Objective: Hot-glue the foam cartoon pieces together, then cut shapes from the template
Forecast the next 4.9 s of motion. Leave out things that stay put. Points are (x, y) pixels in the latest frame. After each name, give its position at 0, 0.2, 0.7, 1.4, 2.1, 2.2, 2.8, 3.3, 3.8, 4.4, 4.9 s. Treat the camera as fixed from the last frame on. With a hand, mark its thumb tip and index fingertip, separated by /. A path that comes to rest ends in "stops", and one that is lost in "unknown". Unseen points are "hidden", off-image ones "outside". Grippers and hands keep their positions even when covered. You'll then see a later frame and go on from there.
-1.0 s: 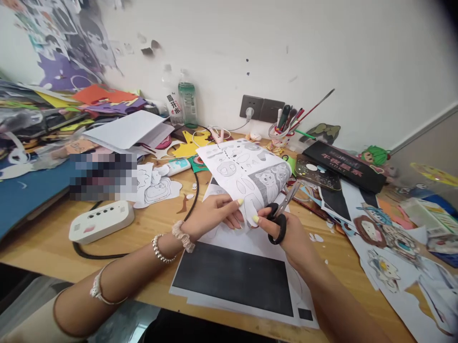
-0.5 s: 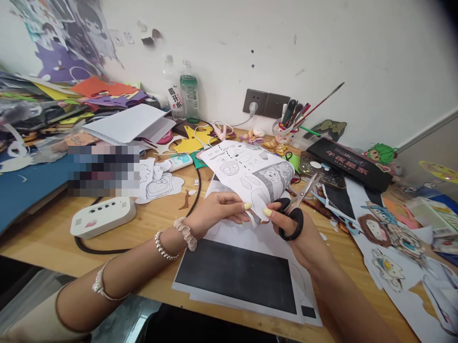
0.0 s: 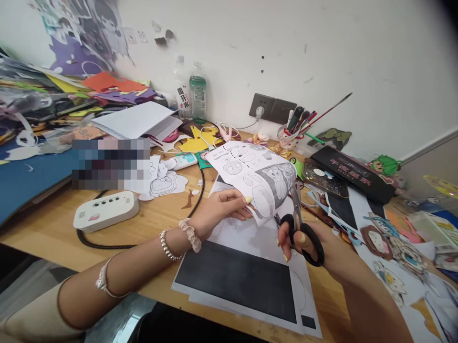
black-handled scissors: (298, 222) (286, 228) (267, 232) (280, 239) (329, 214) (327, 214) (295, 225) (275, 241) (275, 239) (273, 236) (272, 237)
printed cartoon template sheet: (253, 174) (252, 174) (251, 178) (278, 183) (273, 187) (268, 186) (262, 160) (259, 161) (257, 164) (254, 165) (252, 168)
left hand: (252, 200)/(249, 208) (251, 200)/(249, 207) (238, 186)/(243, 188) (242, 184)/(246, 176) (242, 186)/(245, 177) (245, 190)/(247, 175) (234, 178)/(232, 167) (230, 179)/(229, 170) (236, 183)/(234, 174) (237, 185)/(234, 188) (238, 187)/(236, 186)
right hand: (294, 232)/(282, 246) (283, 233)/(273, 253) (261, 240)/(262, 265) (288, 268)/(267, 278) (287, 210)/(289, 231) (286, 211)/(287, 233) (291, 244)/(268, 245) (287, 271)/(261, 264) (285, 258)/(273, 269) (277, 253)/(270, 269) (275, 252)/(271, 269)

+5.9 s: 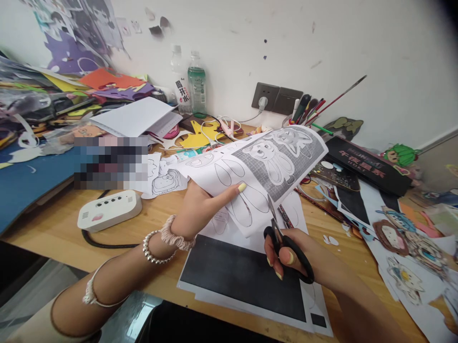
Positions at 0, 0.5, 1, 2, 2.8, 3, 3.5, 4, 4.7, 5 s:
printed cartoon template sheet: (255, 166) (256, 167) (255, 165) (255, 168) (255, 170) (254, 171) (254, 172) (254, 173) (255, 176) (255, 177)
left hand: (244, 187)/(244, 180) (243, 187)/(244, 184) (244, 187)/(244, 183) (244, 189)/(241, 195) (245, 189)/(244, 184) (246, 190)/(245, 180) (246, 190)/(243, 183) (246, 192)/(243, 182) (247, 195)/(246, 184) (249, 196)/(249, 183)
right hand: (280, 250)/(273, 266) (277, 248)/(272, 266) (274, 244)/(270, 264) (274, 245)/(268, 262) (271, 245)/(270, 265) (273, 245)/(268, 264) (271, 246)/(268, 264) (270, 246)/(266, 264) (270, 248)/(268, 265) (269, 250)/(271, 270)

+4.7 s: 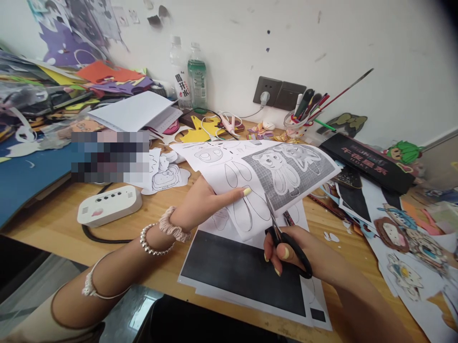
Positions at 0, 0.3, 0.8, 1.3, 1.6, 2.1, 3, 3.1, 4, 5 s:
printed cartoon template sheet: (256, 171) (257, 173) (256, 175) (257, 176) (257, 177) (256, 178) (257, 181) (257, 181) (256, 186) (256, 181)
left hand: (248, 190)/(247, 179) (250, 192)/(250, 178) (250, 193)/(250, 177) (249, 195)/(250, 176) (249, 195)/(251, 179) (250, 198)/(251, 183) (249, 200)/(251, 189) (249, 201)/(251, 188) (251, 205)/(253, 182) (254, 206)/(251, 216)
right hand: (271, 244)/(268, 261) (270, 246)/(272, 266) (269, 246)/(275, 265) (267, 246)/(272, 266) (267, 247)/(272, 266) (266, 247)/(271, 267) (266, 250)/(270, 268) (264, 250)/(271, 268) (264, 254)/(273, 270) (271, 241)/(268, 263)

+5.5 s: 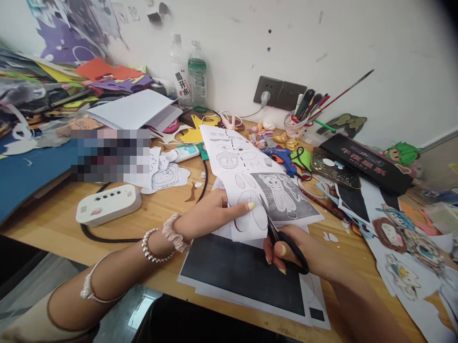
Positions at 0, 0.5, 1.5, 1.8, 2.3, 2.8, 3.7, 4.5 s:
left hand: (255, 208)/(252, 217) (255, 207)/(248, 220) (257, 207)/(246, 222) (255, 208)/(250, 217) (254, 208)/(249, 219) (254, 208)/(248, 219) (253, 211)/(247, 221) (254, 212)/(247, 225)

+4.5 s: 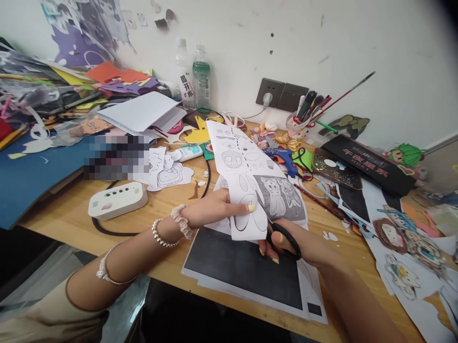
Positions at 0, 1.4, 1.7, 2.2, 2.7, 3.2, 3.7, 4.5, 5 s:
black-handled scissors: (272, 226) (275, 232) (277, 232) (278, 233) (279, 234) (280, 235) (280, 236) (280, 236) (273, 233)
left hand: (254, 209)/(247, 222) (255, 208)/(254, 217) (255, 207)/(255, 218) (255, 197)/(246, 213) (250, 190)/(246, 202) (250, 191)/(250, 200) unknown
right hand: (272, 232)/(266, 254) (269, 226)/(255, 253) (272, 225)/(258, 255) (271, 226)/(259, 252) (270, 226)/(256, 251) (275, 228)/(257, 254) (276, 226)/(258, 256) (278, 229)/(266, 261) (277, 237)/(265, 262)

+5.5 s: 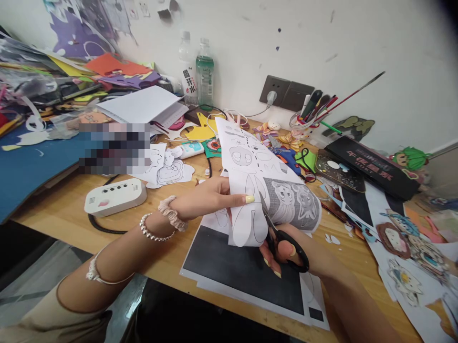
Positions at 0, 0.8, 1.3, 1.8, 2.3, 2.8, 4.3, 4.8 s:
black-handled scissors: (276, 234) (275, 229) (275, 227) (284, 216) (338, 203) hidden hidden hidden
printed cartoon template sheet: (260, 182) (264, 181) (265, 178) (263, 169) (298, 123) hidden hidden hidden
left hand: (255, 200)/(246, 210) (249, 185)/(235, 200) (249, 183)/(232, 198) (258, 156)/(228, 169) unknown
right hand: (285, 242)/(272, 265) (282, 241)/(270, 261) (285, 241)/(274, 261) (302, 237)/(272, 253) unknown

